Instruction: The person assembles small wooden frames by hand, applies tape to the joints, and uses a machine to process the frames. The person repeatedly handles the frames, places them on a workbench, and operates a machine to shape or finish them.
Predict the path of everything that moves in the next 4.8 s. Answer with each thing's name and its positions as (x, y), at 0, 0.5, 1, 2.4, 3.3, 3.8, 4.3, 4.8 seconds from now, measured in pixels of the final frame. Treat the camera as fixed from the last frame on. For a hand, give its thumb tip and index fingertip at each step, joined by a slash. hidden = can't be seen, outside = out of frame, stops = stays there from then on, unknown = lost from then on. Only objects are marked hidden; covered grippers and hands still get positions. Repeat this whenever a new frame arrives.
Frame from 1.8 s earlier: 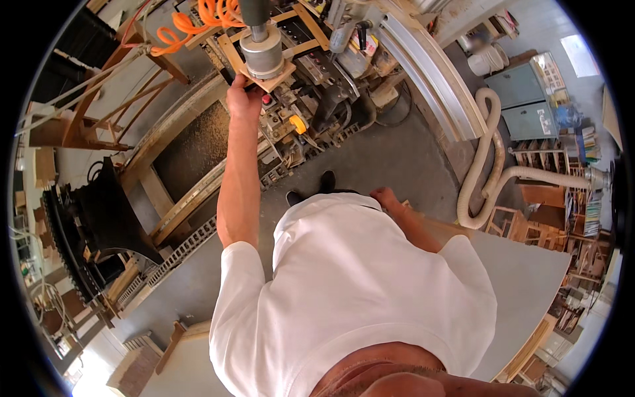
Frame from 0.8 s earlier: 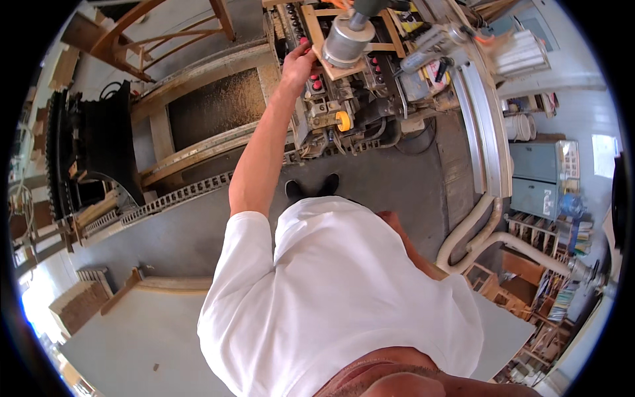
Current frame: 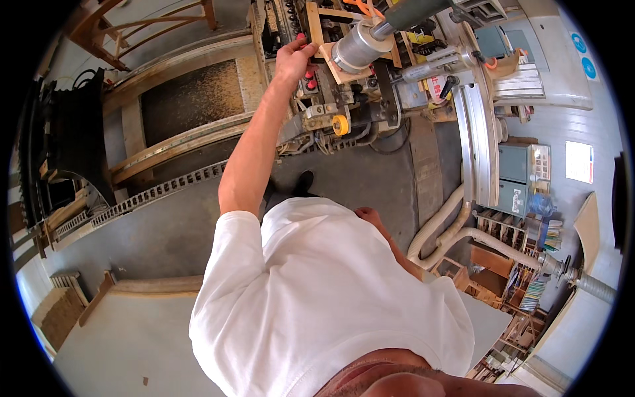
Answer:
left hand: (314, 46)/(308, 41) (321, 49)/(312, 45) (307, 38)/(310, 44) (318, 58)/(322, 60) (322, 68)/(313, 56) (323, 68)/(314, 54) (305, 54)/(308, 36) (307, 64)/(304, 33)
right hand: (357, 211)/(357, 214) (354, 212)/(354, 216) (347, 207)/(346, 209) (345, 207)/(344, 209) (349, 211)/(348, 211) (346, 204)/(345, 205) (338, 188)/(338, 192) (338, 201)/(339, 203)

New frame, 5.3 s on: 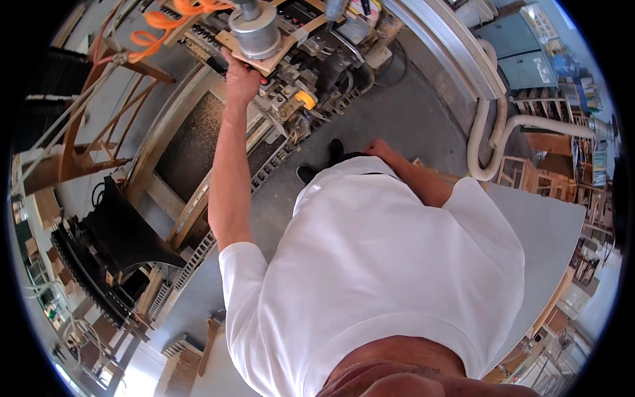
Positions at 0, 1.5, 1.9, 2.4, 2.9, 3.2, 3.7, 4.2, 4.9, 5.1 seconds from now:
left hand: (255, 67)/(221, 47) (305, 201)/(304, 201) (345, 161)/(340, 163) (380, 111)/(374, 111) (431, 32)/(427, 34) (421, 24)/(418, 28) outside outside outside outside
right hand: (364, 152)/(365, 152) (395, 152)/(397, 156) (425, 133)/(427, 140) (449, 114)/(447, 118) (460, 113)/(460, 116) (468, 59)/(468, 62) outside outside outside outside

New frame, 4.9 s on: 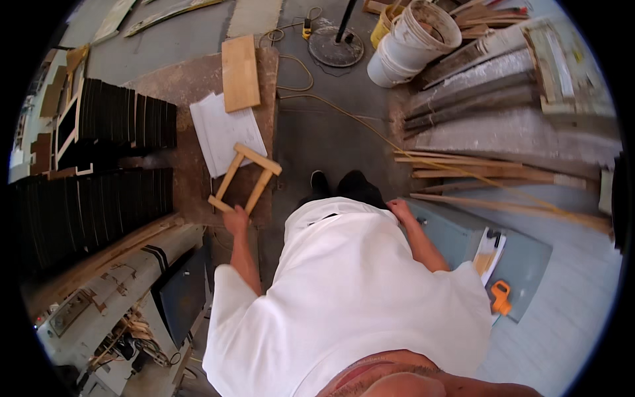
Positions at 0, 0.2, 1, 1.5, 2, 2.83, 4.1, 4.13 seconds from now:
small rectangular wooden frame: (244, 181) (251, 181) outside outside outside (86, 48) hidden hidden
left hand: (237, 205)/(230, 212) (242, 212)/(239, 219) (240, 15)/(232, 23) (209, 0)/(203, 8) (147, 17)/(144, 25) (94, 59)/(95, 65) (42, 126)/(44, 127) (44, 126)/(46, 127)
right hand: (385, 203)/(385, 206) (383, 159)/(385, 162) (383, 60)/(387, 64) (317, 10)/(322, 14) outside (104, 43)/(99, 48) unknown

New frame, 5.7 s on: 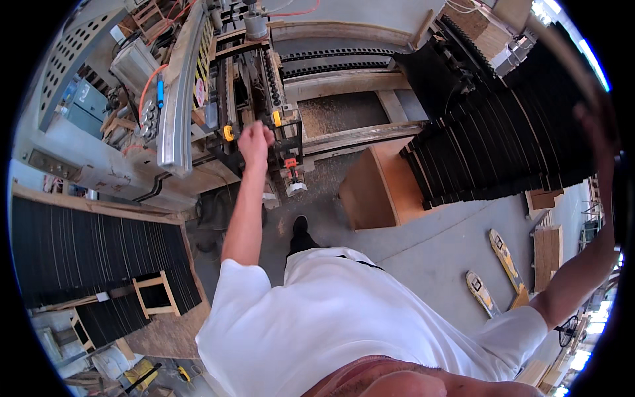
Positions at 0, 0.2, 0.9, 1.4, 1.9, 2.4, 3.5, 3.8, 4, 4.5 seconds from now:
small rectangular wooden frame: (580, 69) (425, 113) (356, 153) (317, 97) (244, 90) (243, 92) (225, 77) (232, 71) (231, 74) (229, 64)
small rectangular wooden frame: (241, 43) (241, 43) (225, 50) (233, 70) (235, 90) (232, 93) (223, 179) (205, 195) (209, 200) (214, 212)
left hand: (252, 125)/(258, 127) (230, 85)/(238, 89) (217, 57)/(223, 64) (231, 87)/(234, 92) (234, 117)/(237, 116) (237, 119)/(239, 114) (238, 219)/(236, 210) (227, 226)/(226, 217) (226, 230)/(225, 222) (223, 244)/(222, 238)
right hand: (552, 123)/(559, 94) (433, 172)/(427, 142) (354, 182)/(357, 166) (321, 126)/(320, 110) (249, 110)/(244, 98) (244, 115)/(244, 105) (228, 93)/(230, 85) (231, 91)/(229, 83) (230, 92)/(231, 84) (226, 76)/(227, 74)

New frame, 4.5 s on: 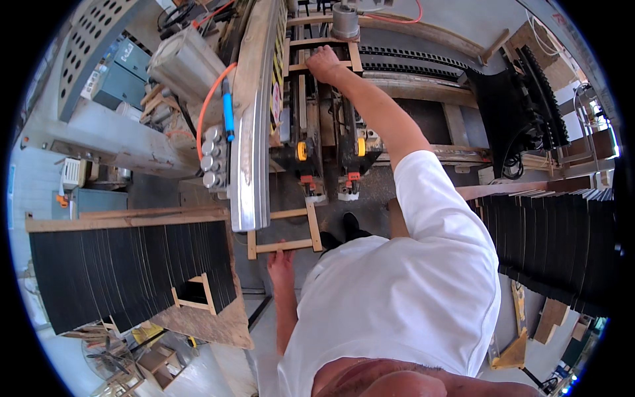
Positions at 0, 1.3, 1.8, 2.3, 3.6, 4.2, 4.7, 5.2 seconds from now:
small rectangular wooden frame: (322, 56) (318, 39) (323, 38) (323, 32) (320, 38) hidden hidden hidden
small rectangular wooden frame: (284, 230) (298, 212) (294, 229) (293, 225) (305, 223) (302, 215) (303, 235) (298, 234)
left hand: (279, 249)/(278, 240) (289, 236)/(289, 232) (282, 249)/(282, 246) (284, 247)/(286, 245) (294, 245)/(296, 242) (292, 237)/(291, 236) (299, 252)/(298, 250) (294, 252)/(293, 249)
right hand: (317, 68)/(319, 67) (305, 48)/(301, 46) (302, 50)/(298, 50) (303, 46)/(298, 44) (297, 49)/(294, 45) (298, 46)/(294, 44) (306, 44)/(304, 41) (304, 45)/(302, 43)

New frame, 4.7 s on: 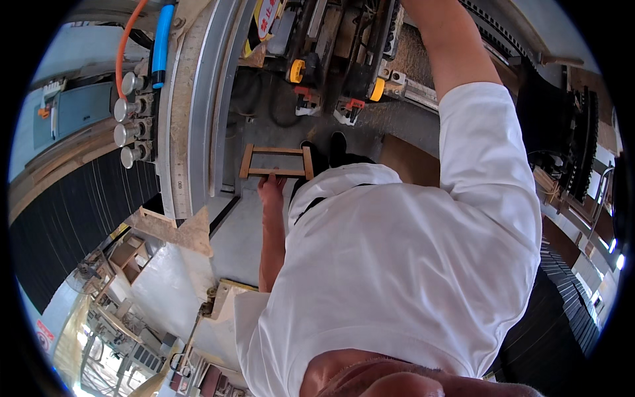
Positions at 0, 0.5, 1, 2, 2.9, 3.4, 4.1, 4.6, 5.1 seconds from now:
small rectangular wooden frame: (277, 162) (272, 159) (254, 178) (160, 188) (153, 200) (155, 212) stops
small rectangular wooden frame: hidden hidden hidden hidden hidden hidden (520, 368) (490, 214) (470, 192)
left hand: (272, 171)/(272, 167) (267, 170)/(267, 165) (258, 186)/(257, 180) (159, 200)/(159, 196) (176, 194)/(165, 189) (233, 199)/(226, 189) (357, 207)/(360, 197) (346, 115)/(346, 108) outside
right hand: outside outside outside (312, 161)/(309, 150) (345, 209)/(347, 197) unknown

